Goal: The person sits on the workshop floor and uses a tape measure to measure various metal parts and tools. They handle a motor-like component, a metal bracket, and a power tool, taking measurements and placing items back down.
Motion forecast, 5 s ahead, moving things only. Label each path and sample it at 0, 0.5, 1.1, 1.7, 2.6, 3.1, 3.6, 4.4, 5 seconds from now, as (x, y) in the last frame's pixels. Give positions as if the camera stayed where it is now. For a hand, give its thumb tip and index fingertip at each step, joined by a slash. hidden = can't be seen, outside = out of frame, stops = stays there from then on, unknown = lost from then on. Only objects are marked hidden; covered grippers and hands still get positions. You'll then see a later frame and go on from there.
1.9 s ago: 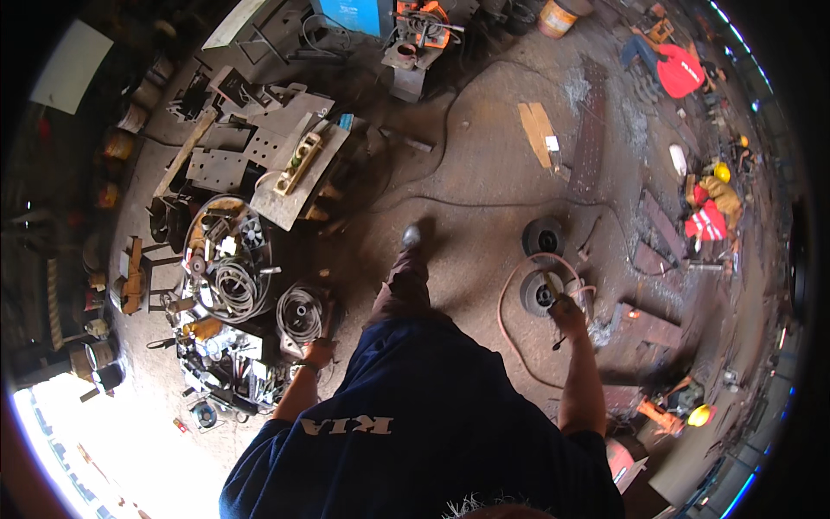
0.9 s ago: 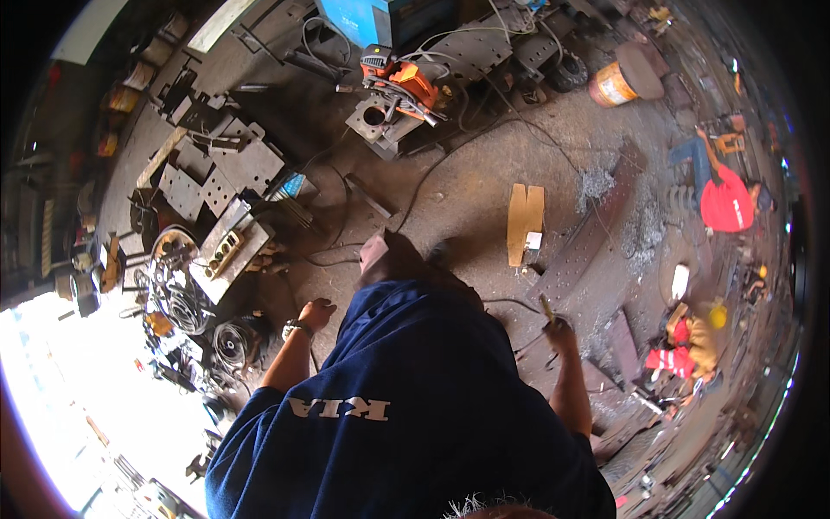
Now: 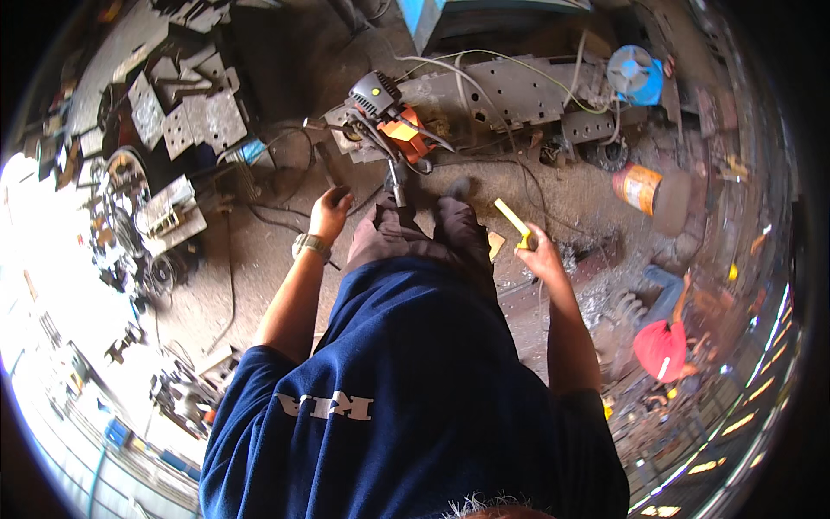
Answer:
yellow tape measure: (527, 240) (480, 101) (440, 109) (434, 99) stops
left hand: (350, 197)/(349, 193) (387, 149)/(384, 144) (388, 137)/(382, 134) (392, 151)/(390, 137) (396, 154)/(390, 128) (400, 160)/(389, 129) stops
right hand: (518, 248)/(528, 221) (485, 119)/(466, 92) (451, 122)/(420, 103) (445, 110)/(417, 92) stops

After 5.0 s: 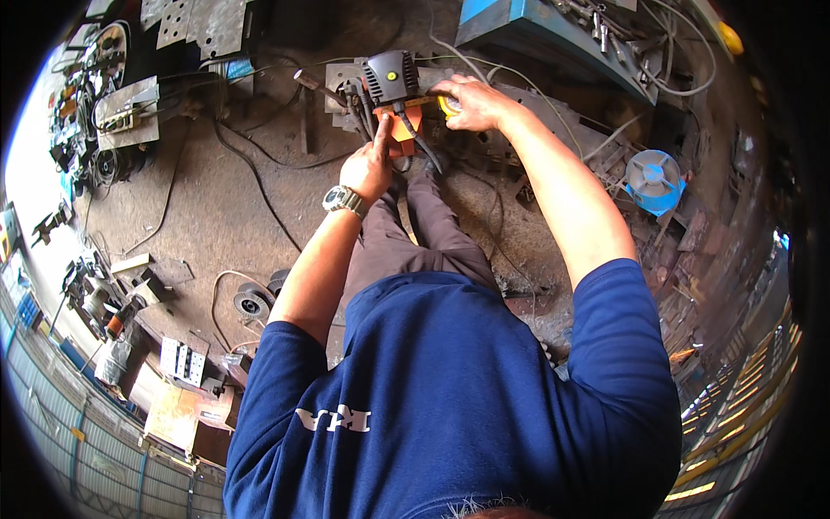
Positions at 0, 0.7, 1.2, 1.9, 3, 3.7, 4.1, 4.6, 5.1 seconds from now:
yellow tape measure: (449, 105) (449, 111) (525, 179) (536, 246) (343, 198) (120, 187) (69, 212) (92, 203) (54, 203)
left hand: (384, 155)/(385, 115) (384, 160)/(385, 120) (316, 212)/(307, 210) (297, 253)/(290, 260) (243, 335)/(246, 333) (222, 330)/(230, 328) (174, 313)/(181, 315) (99, 323)/(102, 322) (87, 288)/(91, 287)
right hand: (453, 121)/(433, 89) (454, 127)/(434, 93) (517, 197)/(521, 164) (527, 265)/(532, 235) (343, 224)/(343, 190) (120, 199)/(121, 178) (71, 223)/(70, 205) (91, 215)/(95, 195) (55, 213)/(55, 197)

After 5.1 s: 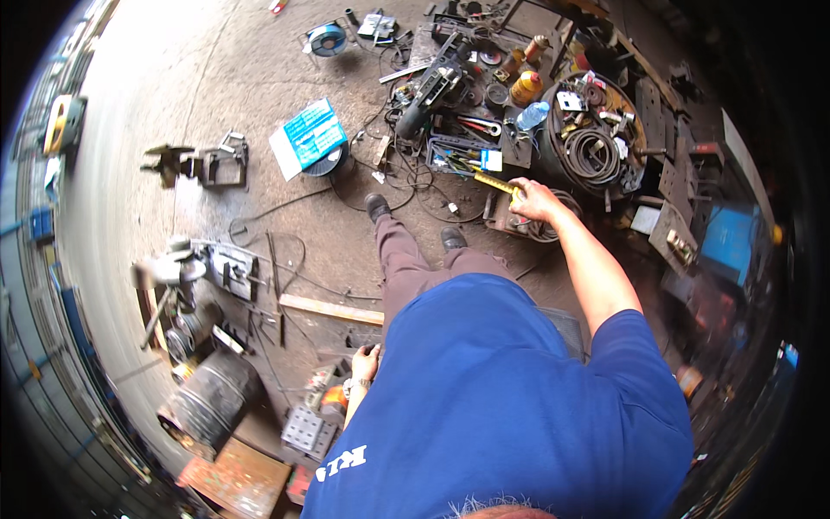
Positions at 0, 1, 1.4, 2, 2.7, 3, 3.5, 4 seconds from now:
yellow tape measure: (517, 193) (473, 99) (469, 99) (467, 97) (470, 218) (492, 170) (455, 178) (297, 147)
left hand: (377, 343)/(373, 342) (298, 266)/(300, 269) (300, 253)/(302, 257) (300, 246)/(302, 249) (303, 253)/(306, 256) (294, 268)/(296, 271) (264, 282)/(266, 281) (188, 252)/(193, 250)
right hand: (514, 210)/(513, 183) (461, 106)/(472, 94) (460, 104)/(468, 91) (456, 102)/(464, 90) (465, 226)/(472, 205) (483, 183)/(492, 159) (445, 192)/(455, 166) (292, 165)/(296, 139)

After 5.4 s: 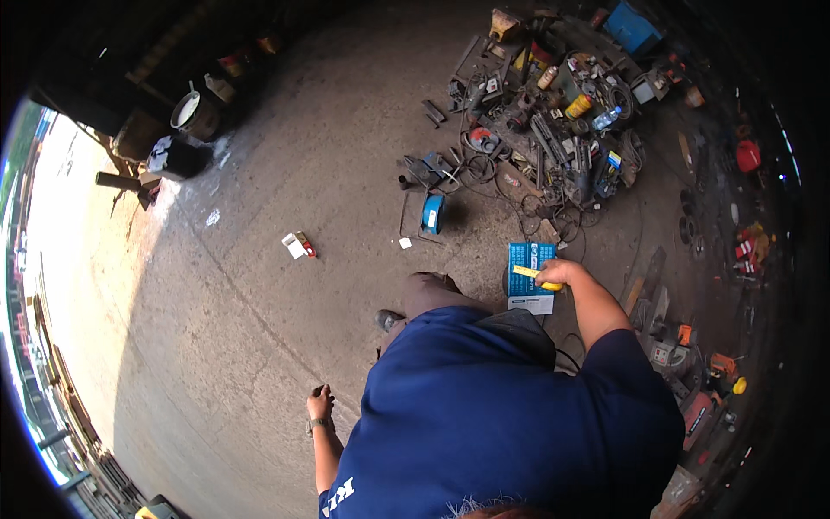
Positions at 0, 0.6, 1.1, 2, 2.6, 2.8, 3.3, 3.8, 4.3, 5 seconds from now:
yellow tape measure: (550, 282) (452, 220) (411, 177) (445, 21) (434, 10) outside outside outside outside outside
left hand: (322, 387)/(325, 388) (246, 259)/(246, 264) (238, 115)/(237, 120) (324, 13)/(322, 13) outside outside outside outside outside outside
right hand: (534, 284)/(540, 276) (437, 216)/(451, 210) (395, 168)/(407, 177) (436, 15)/(447, 25) (429, 5)/(428, 12) outside outside outside outside outside

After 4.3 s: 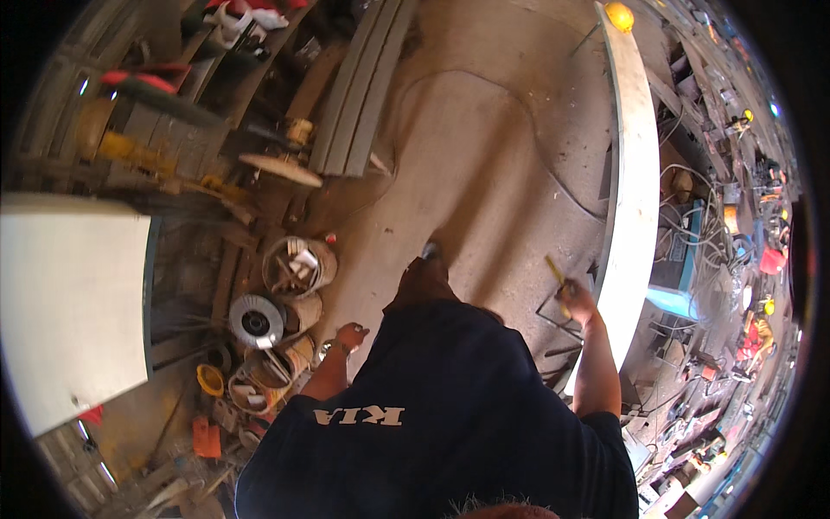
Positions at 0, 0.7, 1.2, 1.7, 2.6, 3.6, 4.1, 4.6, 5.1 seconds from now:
yellow tape measure: (567, 296) (587, 182) (565, 42) (560, 5) outside outside outside stops
left hand: (363, 334)/(355, 330) (383, 147)/(373, 154) (404, 74)/(394, 79) outside outside outside outside outside outside
right hand: (551, 297)/(559, 281) (579, 177)/(580, 179) (558, 41)/(560, 42) (569, 42)/(572, 50) outside outside outside stops

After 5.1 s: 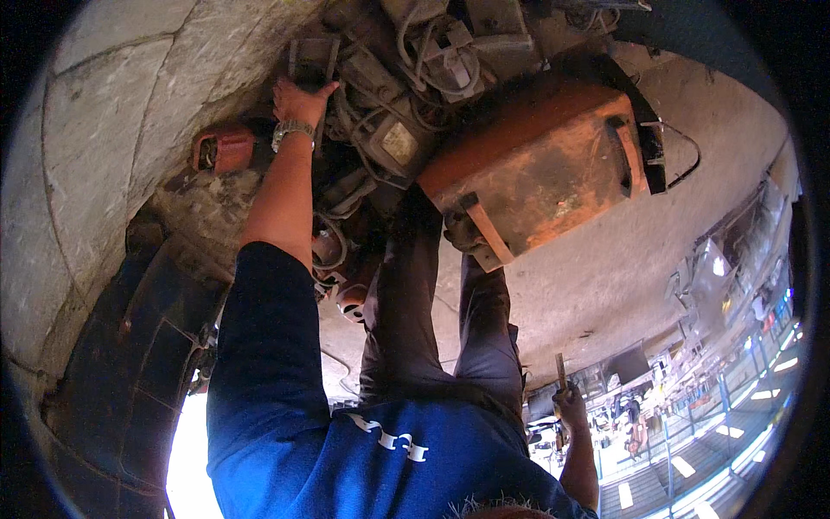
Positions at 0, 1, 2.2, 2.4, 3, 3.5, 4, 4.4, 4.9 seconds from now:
yellow tape measure: (565, 394) (572, 379) outside outside outside outside outside outside outside
grey metal channel bracket: (314, 67) (285, 126) (424, 471) (425, 475) (501, 493) (535, 491) (546, 491) (544, 493) (549, 498)
left hand: (338, 85)/(277, 77) (323, 154)/(252, 127) (455, 461)/(382, 469) (458, 463)/(383, 474) (507, 479)/(448, 496) (527, 478)/(488, 497) (535, 477)/(504, 502) (537, 478)/(500, 500) (540, 479)/(507, 510)
right hand: (554, 397)/(562, 384) (565, 378)/(574, 359) outside/(559, 505) outside outside outside outside/(624, 518) outside/(635, 515) outside/(640, 510)

